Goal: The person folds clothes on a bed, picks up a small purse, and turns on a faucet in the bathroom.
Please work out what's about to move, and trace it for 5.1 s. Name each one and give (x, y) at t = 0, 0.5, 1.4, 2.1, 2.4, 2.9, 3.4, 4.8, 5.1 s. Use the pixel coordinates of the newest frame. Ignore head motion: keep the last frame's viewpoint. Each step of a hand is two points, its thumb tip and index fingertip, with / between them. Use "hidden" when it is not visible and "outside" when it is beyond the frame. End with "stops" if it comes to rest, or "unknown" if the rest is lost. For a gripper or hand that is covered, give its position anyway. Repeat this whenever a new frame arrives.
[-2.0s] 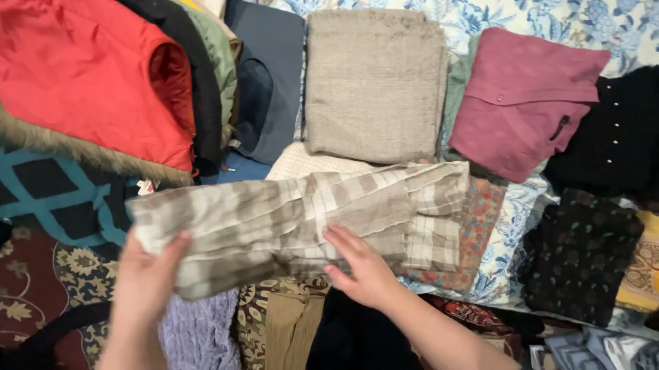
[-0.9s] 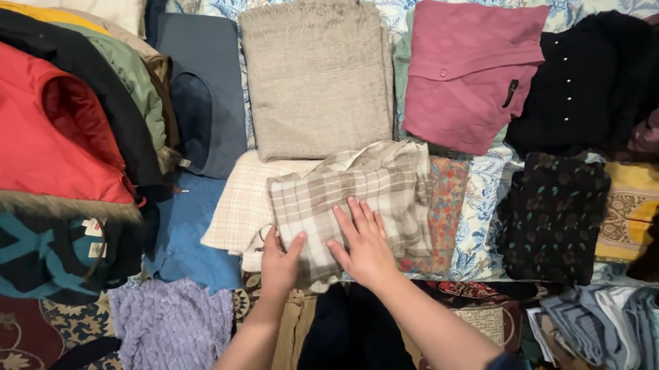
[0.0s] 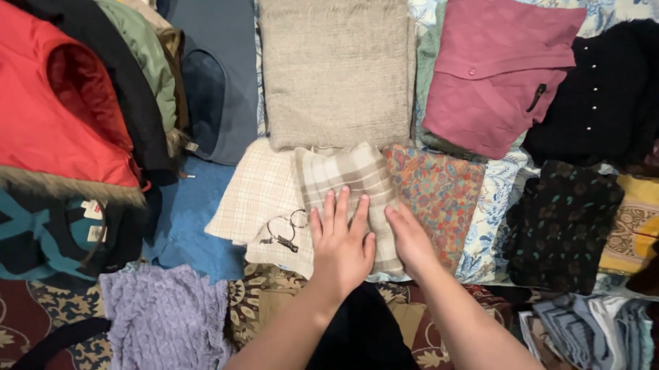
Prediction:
beige and white plaid scarf: (345, 203) (348, 206) (334, 79) (304, 71) (308, 70) (309, 69) (309, 69) hidden hidden
taupe fringed shawl: (338, 72) (338, 72) (336, 68) (311, 71) stops
multicolored floral scarf: (437, 206) (437, 206) (437, 206) (437, 206) (437, 206) (423, 210) (451, 159) (288, 37) (280, 24)
left hand: (372, 235)/(365, 197) (349, 234)/(328, 202) (321, 91)/(274, 82) (292, 83)/(274, 48) (337, 112)/(325, 73) (342, 115)/(330, 75) (321, 110)/(323, 93) (305, 84)/(298, 49) (306, 86)/(299, 52)
right hand: (388, 208)/(378, 202) (366, 224)/(373, 218) (373, 85)/(411, 82) (343, 114)/(368, 107) (446, 210)/(486, 205) (441, 230)/(440, 227) (509, 184)/(488, 172) (306, 81)/(322, 43) (309, 85)/(326, 48)

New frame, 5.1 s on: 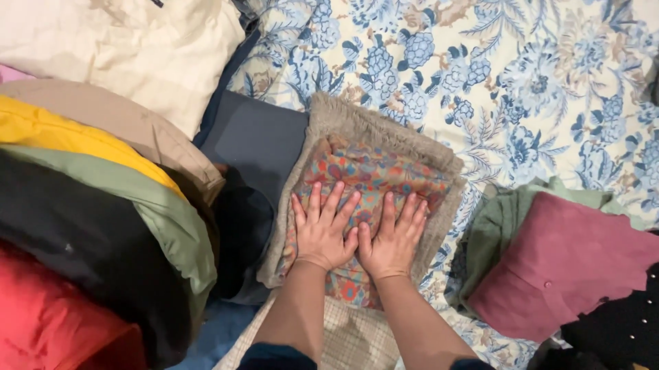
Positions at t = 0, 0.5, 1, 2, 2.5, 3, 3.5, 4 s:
multicolored floral scarf: (362, 214) (362, 247) outside hidden hidden hidden hidden hidden
left hand: (356, 228)/(359, 193) (359, 222)/(358, 181) outside outside outside outside outside outside
right hand: (360, 225)/(389, 192) (363, 215)/(389, 183) outside outside outside outside outside outside

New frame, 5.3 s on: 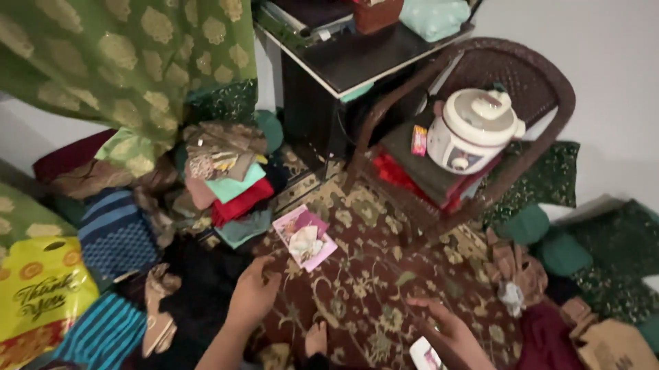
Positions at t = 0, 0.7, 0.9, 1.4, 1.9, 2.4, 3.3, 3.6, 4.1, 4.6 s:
pink booklets with maroon card: (305, 236) (305, 236) (305, 236) (305, 236) (300, 236) (305, 239) (318, 207) (321, 159) (330, 96) (366, 63)
small white printed cloth: (305, 243) (305, 243) (305, 243) (305, 243) (302, 243) (310, 249) (321, 220) (320, 174) (324, 111) (360, 71)
left hand: (278, 273)/(272, 261) (305, 217)/(295, 207) (310, 223)/(302, 224) (301, 250)/(293, 251) (297, 249)/(279, 251) (303, 254)/(288, 257) (304, 222)/(296, 221) (301, 172)/(291, 176) (304, 99)/(293, 101) (349, 51)/(343, 58)
right hand: (413, 311)/(404, 305) (376, 192)/(369, 196) (366, 196)/(362, 201) (350, 231)/(347, 227) (311, 224)/(314, 222) (312, 228)/(313, 233) (331, 197)/(337, 204) (338, 144)/(340, 152) (353, 82)/(351, 96) (390, 58)/(388, 74)

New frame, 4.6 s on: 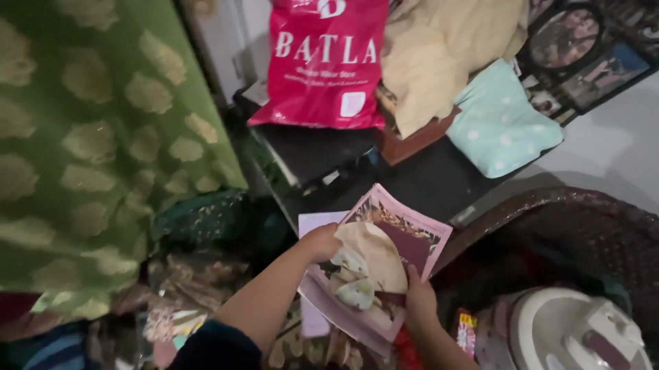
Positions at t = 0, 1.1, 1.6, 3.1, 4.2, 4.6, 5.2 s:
pink booklets with maroon card: (375, 265) (476, 196) (378, 209) (348, 197) (334, 190) stops
small white printed cloth: (367, 263) (436, 200) (356, 215) (320, 214) (325, 216) (355, 205) (381, 193)
left hand: (350, 246)/(344, 237) (403, 179)/(403, 173) (337, 200)/(338, 206) (304, 235)/(306, 229) (306, 196)/(302, 200) (331, 175)/(334, 153) (364, 158)/(363, 152)
right hand: (413, 266)/(410, 274) (518, 215)/(511, 228) (400, 233)/(402, 241) (401, 199)/(400, 193) (357, 210)/(343, 218) (383, 216)/(384, 197) (410, 216)/(414, 194)

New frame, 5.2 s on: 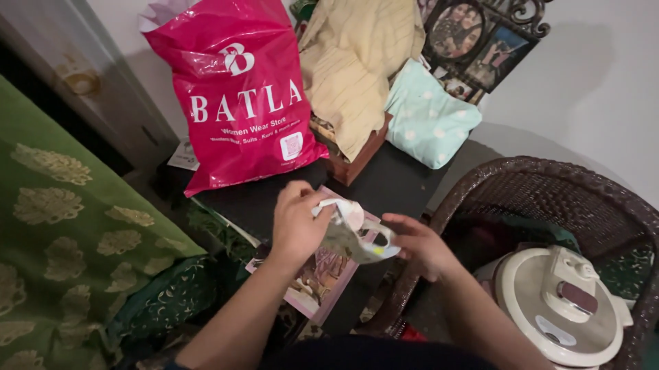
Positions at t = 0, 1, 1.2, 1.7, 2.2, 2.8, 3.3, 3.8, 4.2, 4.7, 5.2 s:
small white printed cloth: (355, 230) (350, 245) (354, 247) (369, 237) (351, 254) (319, 230) (301, 234) (307, 228) (303, 238) hidden hidden
left hand: (330, 206)/(327, 199) (335, 208)/(339, 207) (338, 218)/(342, 204) (364, 226)/(362, 214) (343, 259)/(347, 231) (283, 273)/(279, 263) (244, 323)/(238, 316) outside outside outside outside
right hand: (390, 243)/(385, 217) (406, 209)/(402, 208) (396, 211)/(391, 209) (377, 214)/(371, 208) (355, 268)/(356, 246) (329, 232)/(332, 223) (317, 236)/(323, 240) (320, 224)/(325, 236) (284, 319)/(282, 323) outside outside

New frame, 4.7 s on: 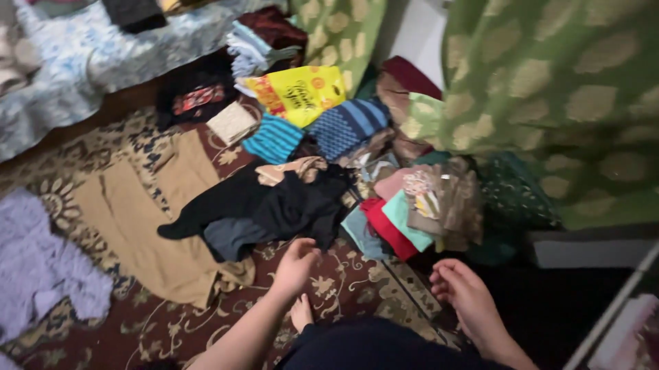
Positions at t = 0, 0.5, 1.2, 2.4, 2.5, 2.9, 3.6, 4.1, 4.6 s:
light blue beaded purse: (379, 169) (379, 169) (379, 169) (379, 169) (379, 169) (370, 182) (373, 178) (367, 162) (347, 144)
left hand: (316, 253)/(315, 244) (204, 266)/(203, 261) (273, 222)/(270, 219) (317, 134)/(316, 131) (317, 141)/(317, 138) (319, 163)/(319, 160) (319, 170)/(320, 168) (323, 175)/(322, 176) (321, 146)/(326, 167)
right hand: (442, 269)/(435, 269) (351, 248)/(346, 250) (383, 208)/(378, 212) (380, 190)/(384, 189) (375, 189)/(379, 188) (365, 188)/(373, 189) (369, 177)/(372, 177) (367, 171)/(371, 170) (340, 153)/(344, 152)

